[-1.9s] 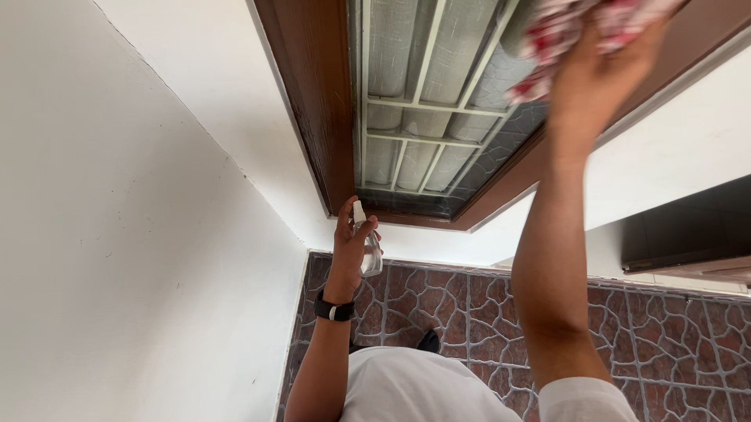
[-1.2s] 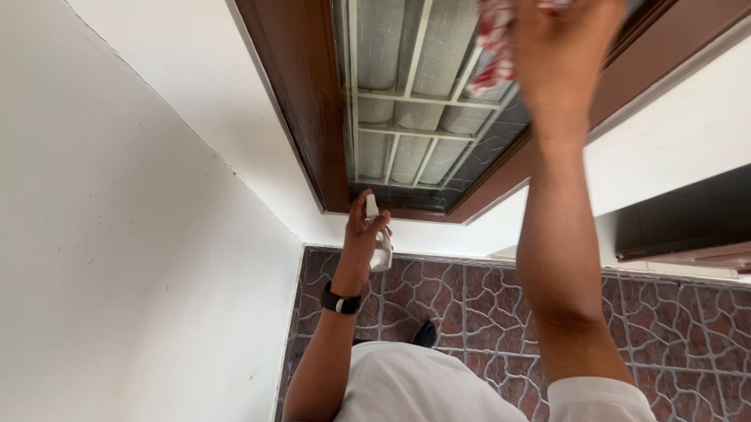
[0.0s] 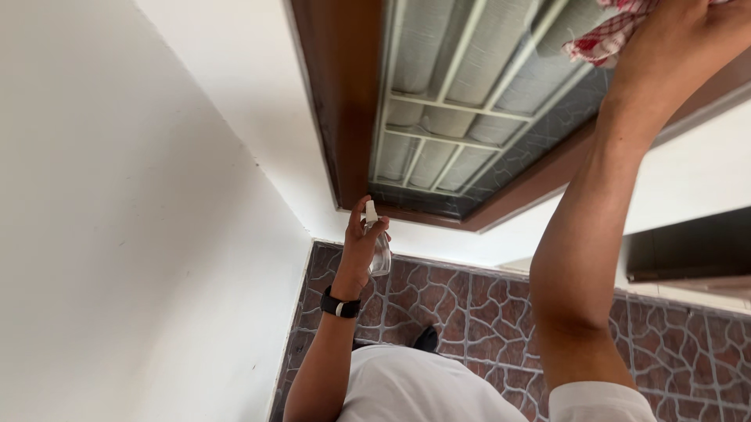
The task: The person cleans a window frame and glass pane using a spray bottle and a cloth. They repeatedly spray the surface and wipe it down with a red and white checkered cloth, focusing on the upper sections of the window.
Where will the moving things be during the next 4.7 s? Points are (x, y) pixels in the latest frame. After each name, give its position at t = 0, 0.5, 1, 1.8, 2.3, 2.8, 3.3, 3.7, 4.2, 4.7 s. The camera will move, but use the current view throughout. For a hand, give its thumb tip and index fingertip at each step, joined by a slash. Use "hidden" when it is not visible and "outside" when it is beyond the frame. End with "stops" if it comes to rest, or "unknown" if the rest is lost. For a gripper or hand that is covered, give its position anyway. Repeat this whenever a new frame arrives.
clear spray bottle with white nozzle: (378, 241) (365, 240) (360, 231) (362, 228) (385, 227) (377, 231) (356, 212) (360, 204) (344, 213) (352, 210)
red and white checkered cloth: (610, 33) (395, 5) (648, 23) (460, 15) (645, 49) (658, 33) (519, 21) (456, 27) (646, 53) (391, 33)
left hand: (386, 221)/(370, 198) (372, 216)/(356, 195) (370, 210)/(357, 187) (372, 207)/(358, 182) (391, 206)/(365, 182) (380, 216)/(343, 192) (365, 200)/(327, 162) (368, 195)/(337, 155) (348, 199)/(317, 166) (358, 199)/(327, 163)
right hand: outside/(672, 12) outside outside (482, 8)/outside (627, 67)/(722, 28) (614, 60)/(701, 37) (510, 46)/(535, 3) (466, 55)/(475, 15) (596, 89)/(655, 52) (408, 74)/(417, 23)

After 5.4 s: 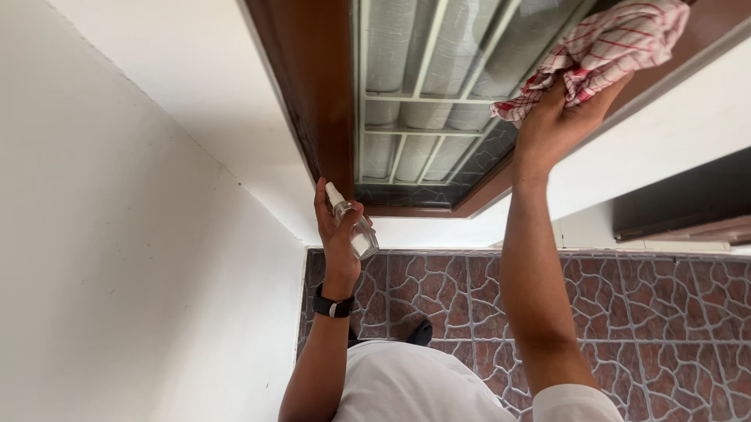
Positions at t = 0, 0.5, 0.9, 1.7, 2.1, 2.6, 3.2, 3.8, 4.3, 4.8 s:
clear spray bottle with white nozzle: (354, 224) (352, 219) (373, 219) (357, 219) (361, 218) (352, 220) (343, 223) (354, 222) (362, 221) (372, 221)
red and white checkered cloth: (604, 49) (372, 53) (511, 63) (372, 76) (555, 117) (394, 98) (513, 142) (468, 172) (501, 158) (544, 89)
left hand: (357, 211)/(324, 180) (362, 209)/(319, 170) (387, 213)/(351, 166) (371, 211)/(328, 172) (374, 210)/(334, 170) (364, 214)/(322, 173) (353, 215)/(315, 175) (364, 212)/(328, 173) (373, 212)/(337, 173) (383, 215)/(349, 173)
right hand: (574, 83)/(643, 52) (393, 89)/(405, 40) (495, 91)/(526, 57) (380, 99)/(386, 60) (521, 124)/(537, 108) (408, 119)/(417, 87) (486, 146)/(525, 135) (448, 165)/(486, 157) (481, 159)/(515, 151) (500, 118)/(534, 89)

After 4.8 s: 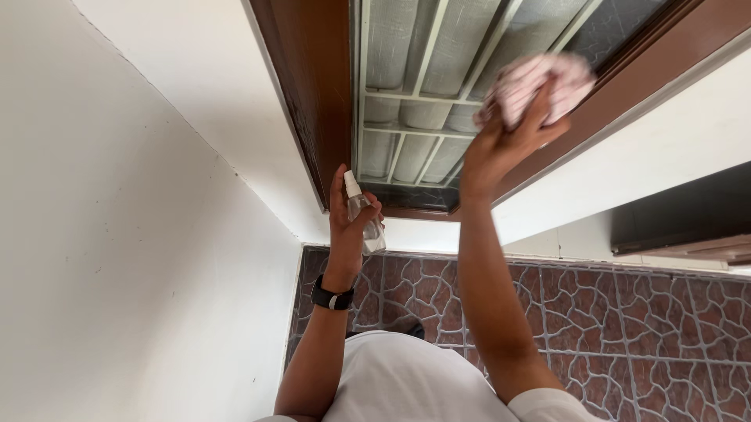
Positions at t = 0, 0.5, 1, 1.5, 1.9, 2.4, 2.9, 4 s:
clear spray bottle with white nozzle: (365, 216) (357, 216) (347, 217) (346, 221) (346, 222) (349, 220) (346, 220) (402, 240)
red and white checkered cloth: (540, 88) (504, 83) (417, 129) (380, 161) (431, 53) (371, 57) (395, 103) (497, 154)
left hand: (376, 210)/(344, 167) (366, 207)/(334, 167) (356, 209)/(323, 170) (355, 212)/(322, 173) (355, 213)/(322, 174) (358, 212)/(327, 173) (354, 211)/(322, 173) (424, 234)/(404, 210)
right hand: (497, 116)/(529, 87) (470, 110)/(493, 87) (420, 138)/(418, 126) (391, 174)/(379, 163) (408, 83)/(412, 58) (390, 88)/(379, 61) (398, 119)/(400, 96) (489, 165)/(514, 144)

